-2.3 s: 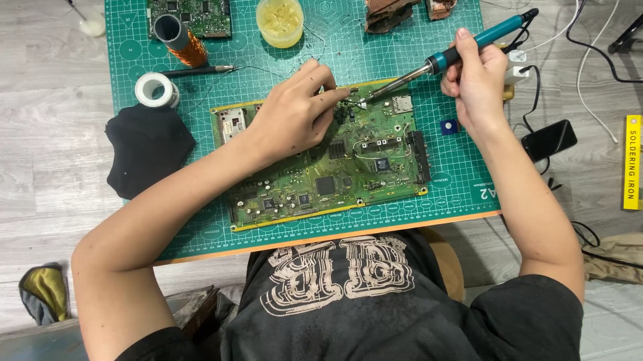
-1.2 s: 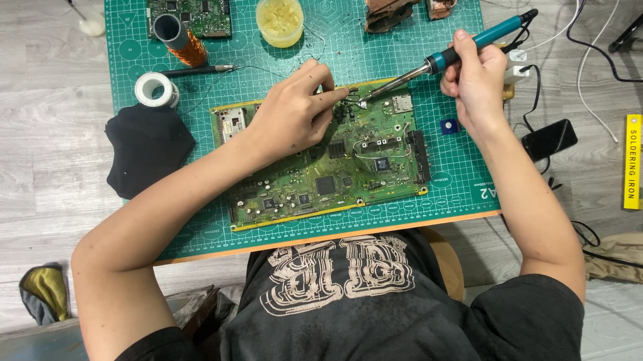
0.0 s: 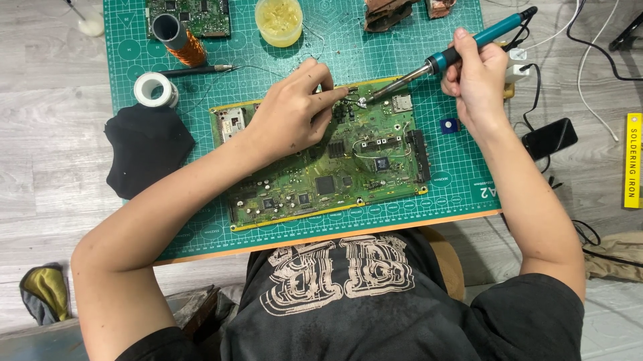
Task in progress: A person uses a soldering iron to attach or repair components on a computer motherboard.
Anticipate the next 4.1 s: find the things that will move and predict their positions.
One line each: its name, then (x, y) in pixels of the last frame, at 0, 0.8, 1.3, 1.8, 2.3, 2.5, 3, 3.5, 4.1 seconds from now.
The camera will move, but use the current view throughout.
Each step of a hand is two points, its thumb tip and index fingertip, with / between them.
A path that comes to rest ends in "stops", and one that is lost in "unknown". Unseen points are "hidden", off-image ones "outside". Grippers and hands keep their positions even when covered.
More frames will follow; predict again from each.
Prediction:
thin metal tweezers: (340, 97) (335, 84) (338, 95) stops
left hand: (328, 103)/(345, 88) (328, 84)/(333, 77) (327, 101)/(339, 88) stops

